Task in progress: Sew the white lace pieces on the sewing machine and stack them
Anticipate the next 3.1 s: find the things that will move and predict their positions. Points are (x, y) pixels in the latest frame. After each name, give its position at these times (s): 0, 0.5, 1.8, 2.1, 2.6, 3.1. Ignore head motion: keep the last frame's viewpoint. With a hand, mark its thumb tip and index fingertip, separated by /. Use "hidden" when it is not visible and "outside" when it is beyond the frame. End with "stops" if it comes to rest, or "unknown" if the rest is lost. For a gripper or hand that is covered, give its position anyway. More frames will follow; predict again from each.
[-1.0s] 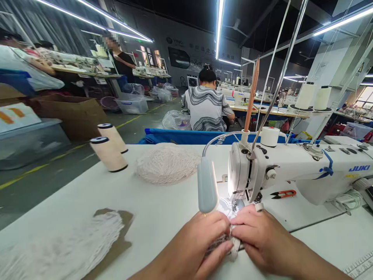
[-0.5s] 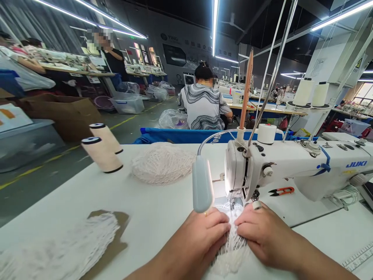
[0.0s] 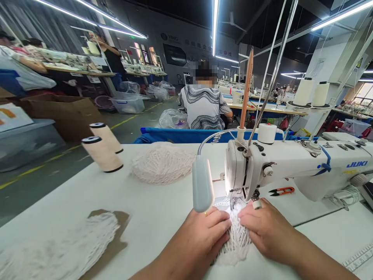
white lace piece: (235, 231) (233, 220) (228, 202) (228, 200) (216, 234) (211, 257)
left hand: (222, 227)/(229, 234) (227, 241)/(236, 248) (219, 218)/(231, 218) (216, 218)/(228, 206) (208, 223)/(203, 237) (203, 218)/(200, 227)
right hand: (251, 228)/(246, 237) (248, 233)/(240, 241) (249, 220)/(234, 212) (248, 217)/(235, 213) (226, 255)/(208, 248) outside

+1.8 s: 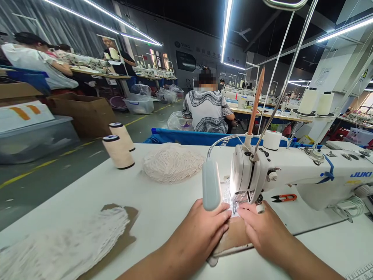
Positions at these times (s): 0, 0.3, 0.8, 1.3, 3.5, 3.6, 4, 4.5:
white lace piece: (231, 205) (231, 203) (218, 236) (212, 258) (233, 262) (233, 262) (237, 266) outside
left hand: (222, 220)/(233, 221) (219, 221)/(230, 209) (211, 224)/(206, 238) (207, 219)/(203, 228) unknown
right hand: (251, 224)/(236, 216) (250, 221)/(237, 217) (227, 257)/(211, 249) outside (241, 235)/(243, 248) (240, 236)/(245, 249) (240, 233)/(237, 238) (258, 273)/outside

